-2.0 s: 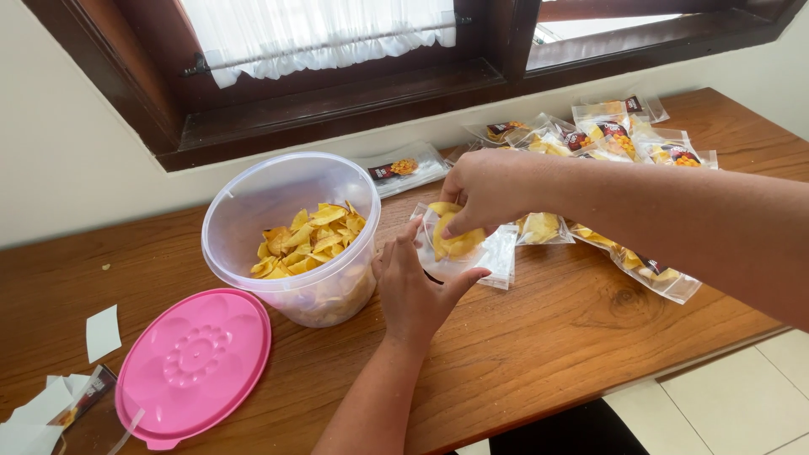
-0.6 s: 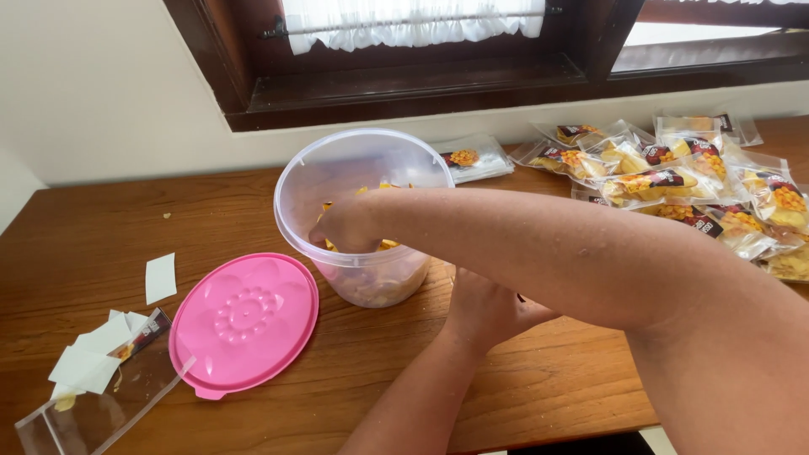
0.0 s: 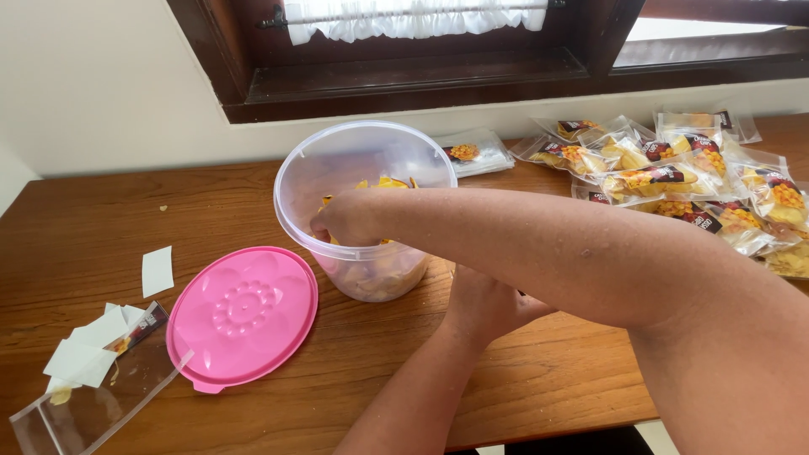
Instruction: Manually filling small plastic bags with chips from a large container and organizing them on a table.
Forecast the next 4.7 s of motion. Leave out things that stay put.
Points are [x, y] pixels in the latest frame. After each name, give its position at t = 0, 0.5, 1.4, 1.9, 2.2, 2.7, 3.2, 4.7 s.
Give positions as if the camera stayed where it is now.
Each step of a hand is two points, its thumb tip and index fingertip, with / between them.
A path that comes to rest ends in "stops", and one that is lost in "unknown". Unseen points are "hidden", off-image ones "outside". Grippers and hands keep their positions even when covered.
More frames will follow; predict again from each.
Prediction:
clear labeled plastic chip bag: hidden [511, 271] [514, 242] [515, 238] [513, 237] [511, 240] [513, 240] [508, 315]
handful of yellow chips: hidden [348, 225] [556, 178] [540, 196] [542, 199] [538, 212] [530, 210] [514, 297]
left hand: [564, 291]/[531, 252] [580, 300]/[532, 232] [560, 269]/[498, 204] [550, 258]/[489, 206] [550, 258]/[490, 206] [550, 260]/[489, 205] [551, 261]/[488, 205] [513, 271]/[555, 251]
right hand: [356, 249]/[328, 248] [359, 240]/[341, 222] [558, 182]/[550, 159] [534, 226]/[532, 183] [537, 225]/[524, 172] [554, 221]/[537, 194] [545, 215]/[534, 193] [583, 269]/[531, 272]

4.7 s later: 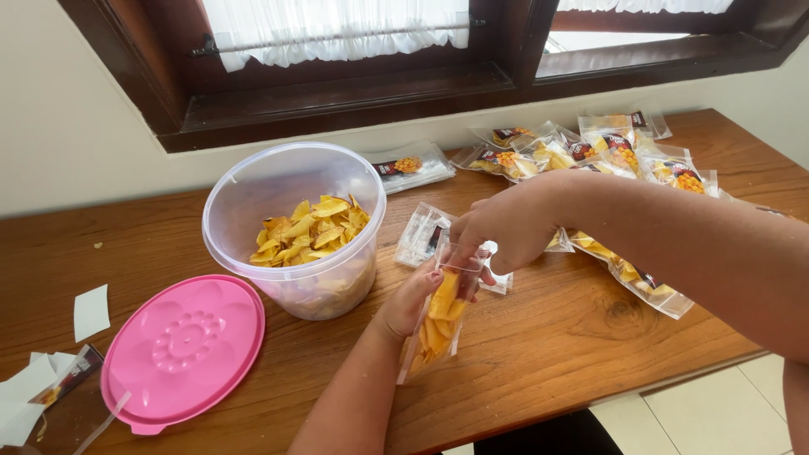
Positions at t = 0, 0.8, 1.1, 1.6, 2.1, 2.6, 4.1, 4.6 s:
clear labeled plastic chip bag: [440, 316] [443, 306] [443, 309] [433, 308] [438, 291] [441, 286] [439, 274] [433, 274]
handful of yellow chips: hidden hidden hidden hidden [329, 224] [326, 194] [362, 158] [441, 182]
left hand: [440, 273]/[481, 251] [463, 266]/[452, 227] [461, 265]/[453, 231] [460, 261]/[450, 225] [461, 263]/[449, 230] [460, 262]/[447, 223] [451, 257]/[440, 219] [459, 260]/[437, 215]
right hand: [498, 265]/[459, 273] [365, 242]/[323, 238] [374, 244]/[325, 240] [365, 249]/[327, 239] [350, 235]/[327, 219] [336, 202]/[325, 181] [367, 146]/[359, 139] [451, 170]/[446, 162]

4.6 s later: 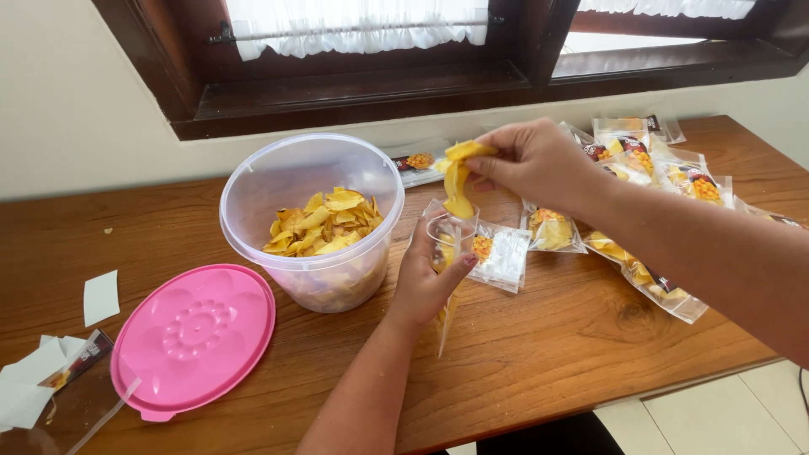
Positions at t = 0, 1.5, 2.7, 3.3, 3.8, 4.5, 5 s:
clear labeled plastic chip bag: [447, 268] [453, 259] [457, 258] [461, 260] [462, 263] [456, 255] [443, 251]
handful of yellow chips: [460, 176] [458, 212] [464, 223] [468, 236] [471, 244] [461, 239] [444, 236]
left hand: [475, 255]/[453, 210] [488, 261]/[440, 210] [491, 268]/[443, 209] [500, 279]/[458, 210] [495, 287]/[466, 217] [488, 278]/[460, 212] [477, 268]/[439, 204]
right hand: [472, 163]/[466, 156] [474, 201]/[463, 194] [474, 217]/[475, 215] [479, 227]/[480, 216] [474, 227]/[470, 223] [502, 198]/[478, 207] [470, 200]/[468, 185]

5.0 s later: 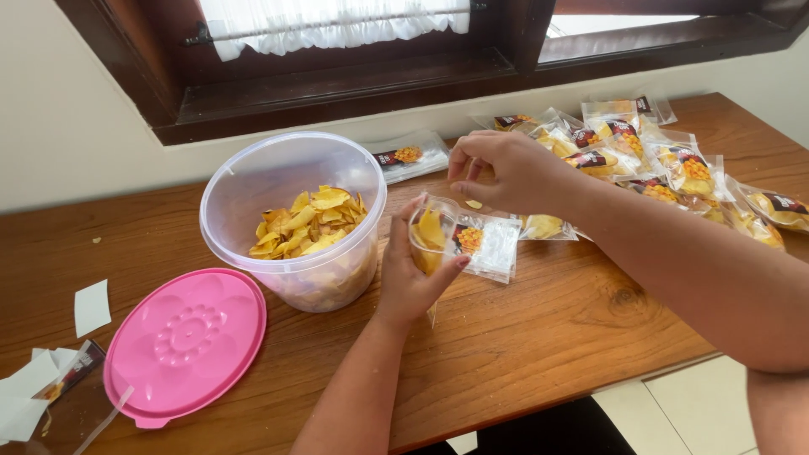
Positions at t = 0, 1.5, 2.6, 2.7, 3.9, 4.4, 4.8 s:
clear labeled plastic chip bag: [430, 245] [455, 306] [474, 303] [465, 296] [485, 254] [482, 256] [489, 251]
small stack of empty labeled plastic bags: [474, 241] [474, 241] [466, 233] [467, 237] [491, 215] stops
left hand: [464, 261]/[423, 198] [472, 290]/[481, 243] [489, 315]/[483, 231] [478, 300]/[468, 223] [467, 250]/[451, 229] [477, 248]/[464, 228] [479, 248]/[475, 240]
right hand: [455, 192]/[453, 177] [480, 314]/[457, 285] [412, 274]/[411, 271] [427, 255]/[426, 253] [494, 244]/[491, 226] [491, 238]/[488, 239] [489, 252]/[492, 245]

